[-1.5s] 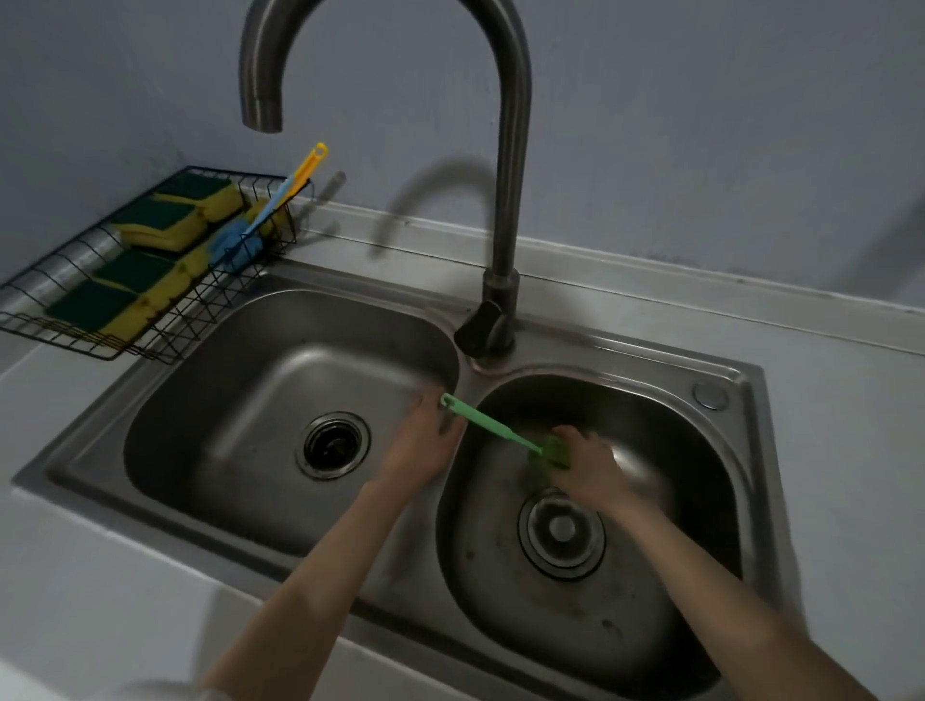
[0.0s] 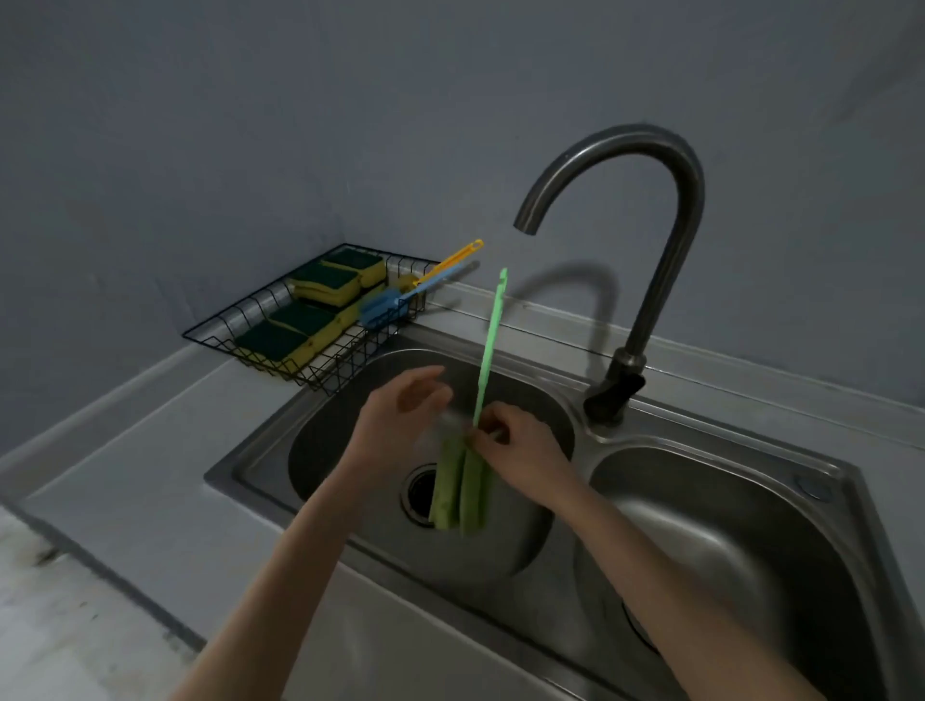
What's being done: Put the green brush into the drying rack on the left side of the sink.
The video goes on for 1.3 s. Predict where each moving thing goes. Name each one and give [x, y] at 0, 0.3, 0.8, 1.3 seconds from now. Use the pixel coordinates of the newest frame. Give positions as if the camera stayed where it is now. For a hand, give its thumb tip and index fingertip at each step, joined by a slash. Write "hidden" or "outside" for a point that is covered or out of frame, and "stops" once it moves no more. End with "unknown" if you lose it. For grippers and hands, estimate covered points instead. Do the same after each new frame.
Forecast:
green sponge brush: [478, 405] [415, 343] [359, 256] [376, 276]
left hand: [444, 390]/[442, 364] [395, 371]/[402, 350] [321, 299]/[338, 275] [343, 299]/[361, 282]
right hand: [458, 421]/[460, 418] [395, 360]/[396, 361] [347, 255]/[341, 267] [373, 264]/[370, 271]

